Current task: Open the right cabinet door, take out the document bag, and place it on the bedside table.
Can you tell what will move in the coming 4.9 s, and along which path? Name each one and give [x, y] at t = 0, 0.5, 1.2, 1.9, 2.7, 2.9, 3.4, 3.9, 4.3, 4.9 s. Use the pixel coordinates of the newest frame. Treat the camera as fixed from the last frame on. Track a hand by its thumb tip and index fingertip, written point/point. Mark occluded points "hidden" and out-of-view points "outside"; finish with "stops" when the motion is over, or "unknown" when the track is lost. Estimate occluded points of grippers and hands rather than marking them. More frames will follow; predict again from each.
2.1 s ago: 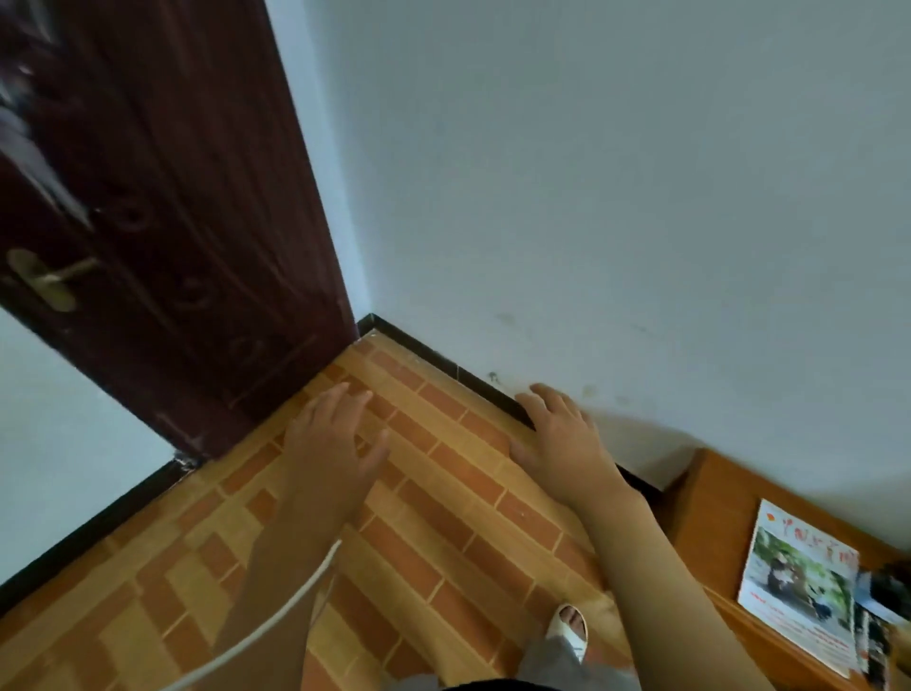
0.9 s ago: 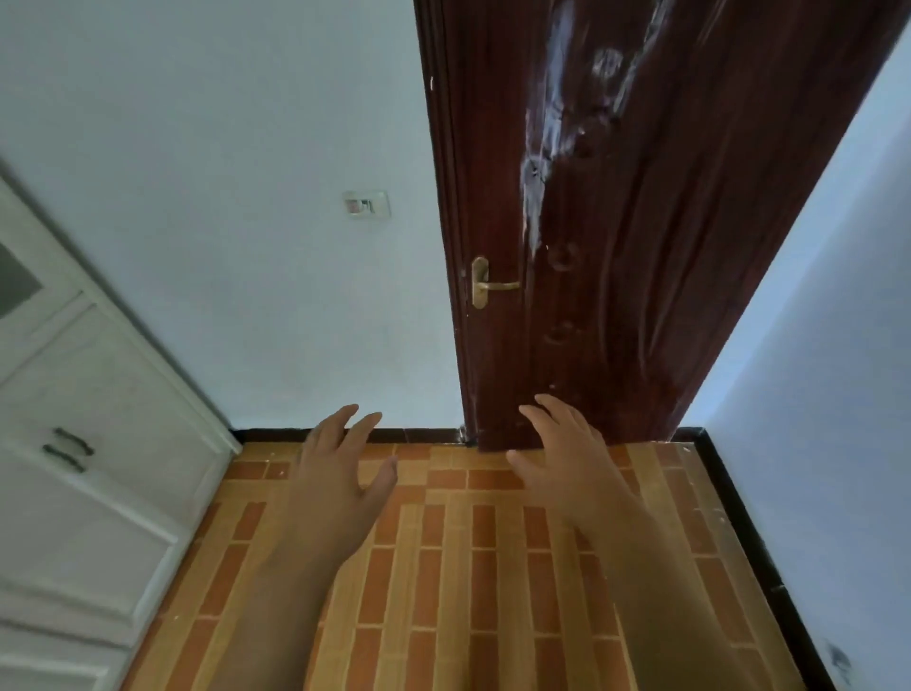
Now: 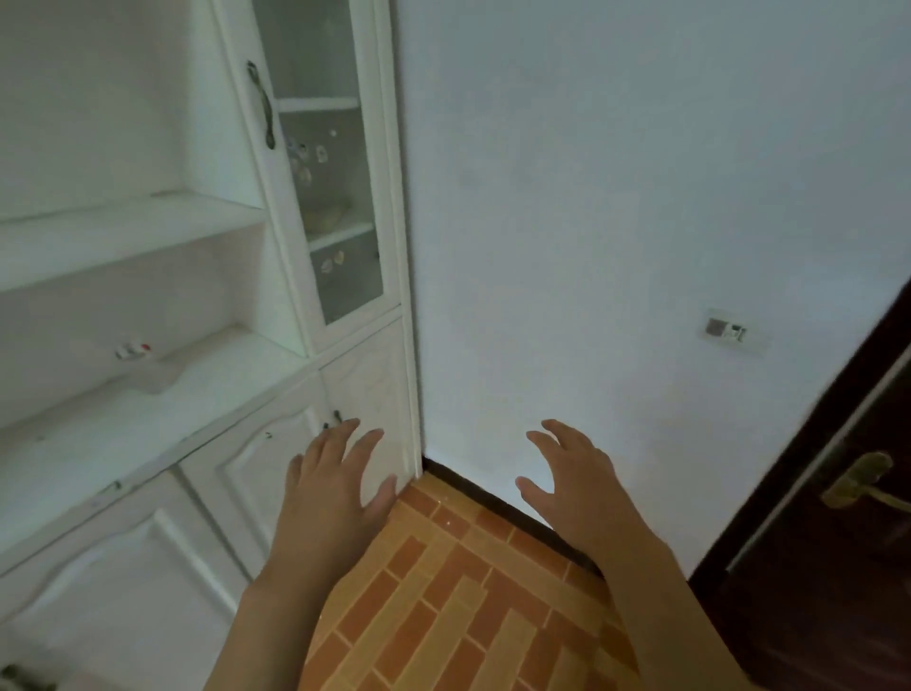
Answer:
white cabinet door with glass panel: [316, 121] [316, 121] [316, 121] [316, 121] [284, 42] [282, 46] [286, 45] [310, 48] [332, 52] [373, 65]
left hand: [392, 476]/[379, 435] [248, 389]/[231, 358] [286, 245]/[269, 227] [265, 179]/[257, 159] [279, 184]/[267, 156] [276, 181]/[265, 153] [275, 186]/[263, 153] [308, 185]/[299, 154] [345, 185]/[338, 159] [394, 185]/[394, 162]
right hand: [519, 472]/[529, 427] [346, 341]/[350, 305] [335, 223]/[327, 200] [283, 160]/[272, 134] [293, 147]/[272, 120] [296, 148]/[272, 119] [293, 150]/[272, 121] [321, 150]/[304, 123] [359, 147]/[344, 119] [406, 135]/[398, 111]

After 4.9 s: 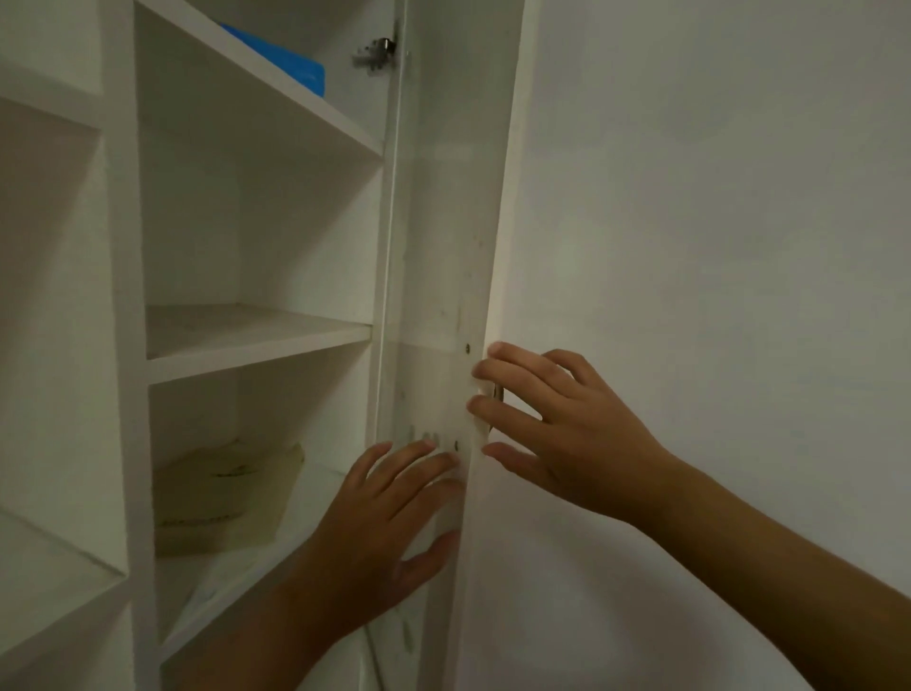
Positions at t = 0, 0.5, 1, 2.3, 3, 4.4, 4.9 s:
white cabinet door with glass panel: [441, 321] [481, 321] [513, 307] [439, 346] stops
beige document bag: [225, 496] [225, 496] [225, 496] [225, 496] [225, 496] [274, 523] [276, 548]
left hand: [459, 533]/[459, 484] [514, 507]/[515, 458] [556, 486]/[559, 443] [373, 534]/[378, 497] [268, 580]/[257, 537] [276, 549]/[258, 537] [285, 562]/[270, 550]
right hand: [493, 442]/[480, 397] [555, 425]/[550, 389] [598, 408]/[595, 373] [453, 508]/[447, 471] [273, 521]/[257, 499] [320, 511]/[313, 503] [315, 526]/[309, 513]

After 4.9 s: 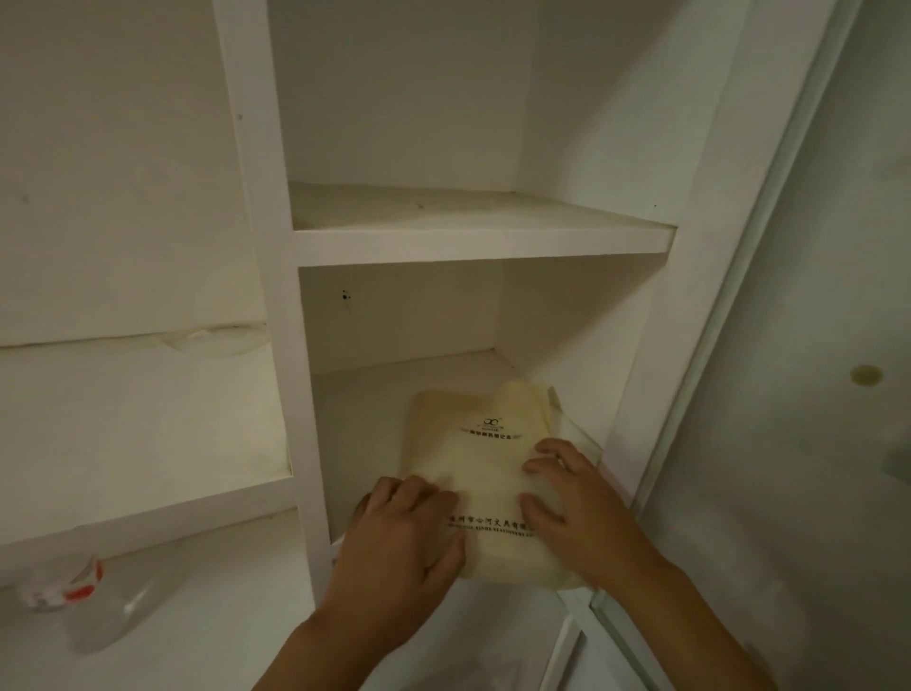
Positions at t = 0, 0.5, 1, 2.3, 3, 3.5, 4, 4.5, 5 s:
beige document bag: [487, 484] [488, 482] [493, 494] outside hidden hidden hidden hidden hidden
left hand: [462, 529]/[457, 500] [449, 496]/[434, 459] [469, 524]/[449, 479] outside unknown
right hand: [518, 496]/[522, 470] [534, 490]/[546, 444] [527, 500]/[540, 462] outside unknown

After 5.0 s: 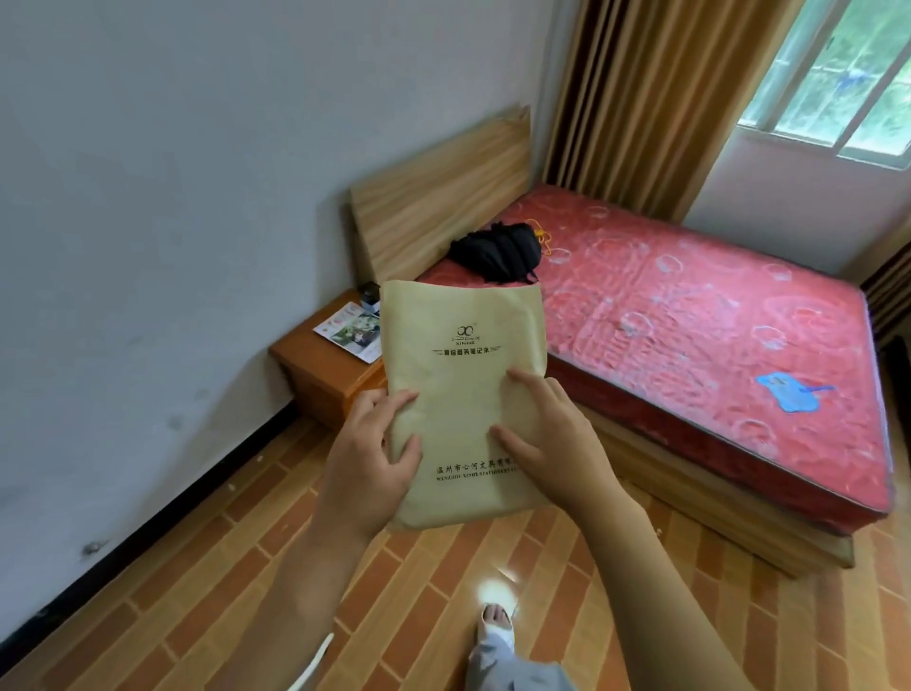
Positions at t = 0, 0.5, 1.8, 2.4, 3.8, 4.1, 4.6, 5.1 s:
beige document bag: [464, 402] [469, 267] [318, 217] [295, 265] [355, 320] [357, 322] stops
left hand: [417, 437]/[415, 394] [436, 297]/[431, 269] [297, 241]/[294, 221] [282, 289]/[276, 278] [353, 341]/[345, 333] [353, 344]/[347, 335] [359, 349]/[356, 336] [364, 354]/[360, 341]
right hand: [493, 424]/[510, 369] [491, 284]/[496, 248] [337, 230]/[335, 212] [312, 273]/[309, 262] [375, 325]/[368, 315] [380, 323]/[374, 316] stops

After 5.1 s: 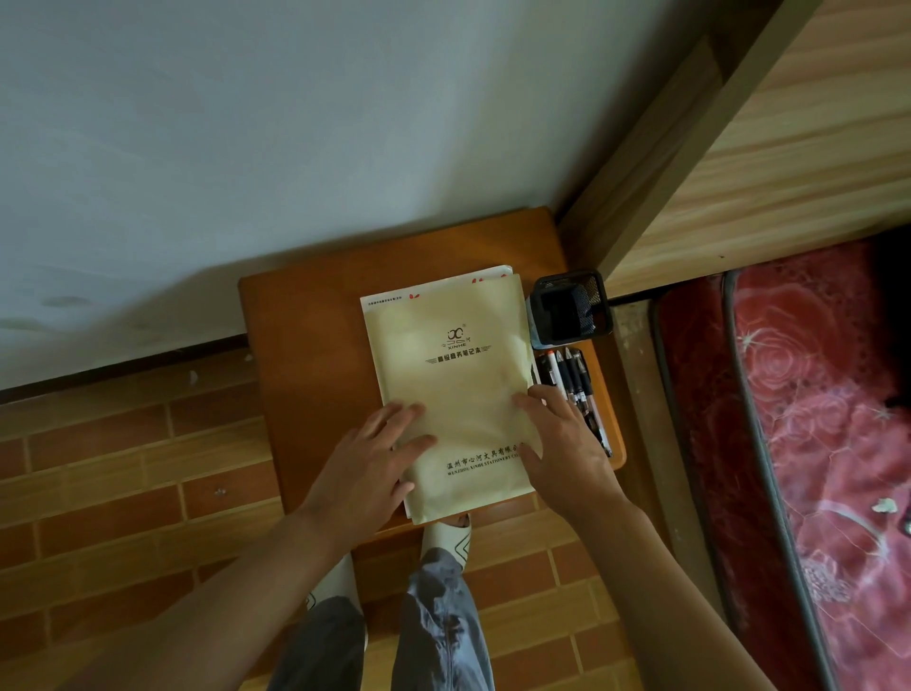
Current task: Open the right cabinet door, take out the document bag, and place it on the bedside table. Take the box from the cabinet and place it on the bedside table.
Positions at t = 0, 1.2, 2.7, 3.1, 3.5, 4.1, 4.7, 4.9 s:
beige document bag: [458, 398] outside hidden hidden hidden hidden hidden hidden
left hand: [413, 491]/[432, 434] outside unknown
right hand: [524, 443]/[517, 396] outside/[60, 394] unknown

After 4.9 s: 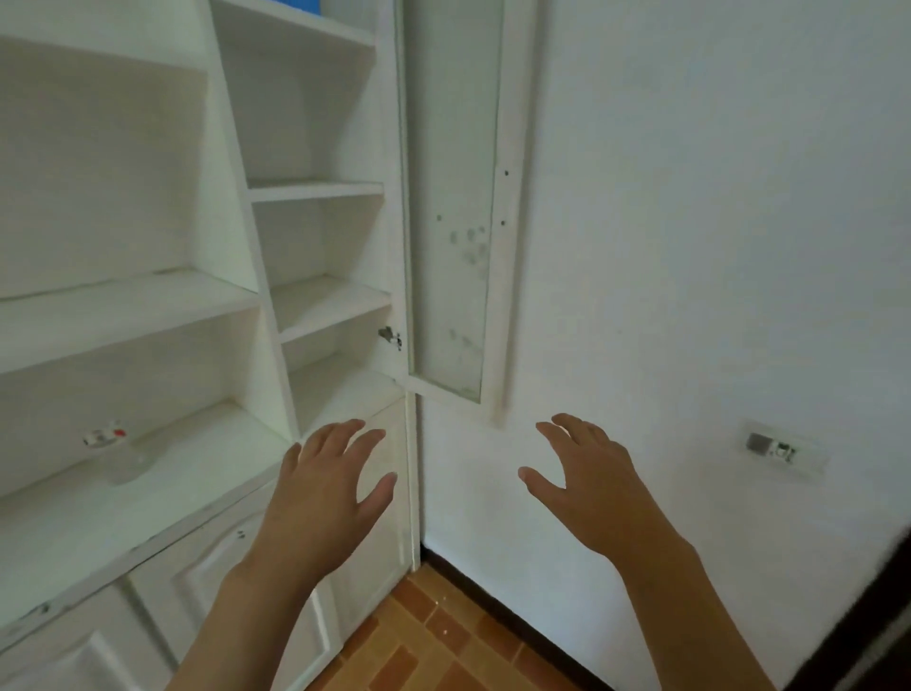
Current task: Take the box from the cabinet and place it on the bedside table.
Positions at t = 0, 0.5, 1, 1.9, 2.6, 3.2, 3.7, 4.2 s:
blue and white Anker box: [300, 6] [300, 6] [300, 6] [300, 6] outside stops
left hand: [393, 472]/[382, 435] [349, 376]/[335, 355] [352, 285]/[335, 262] [274, 75]/[264, 42] [259, 32]/outside stops
right hand: [525, 463]/[540, 420] [435, 362]/[443, 332] [418, 276]/[417, 250] [342, 74]/[341, 47] outside outside outside/[299, 13] outside/[303, 2]

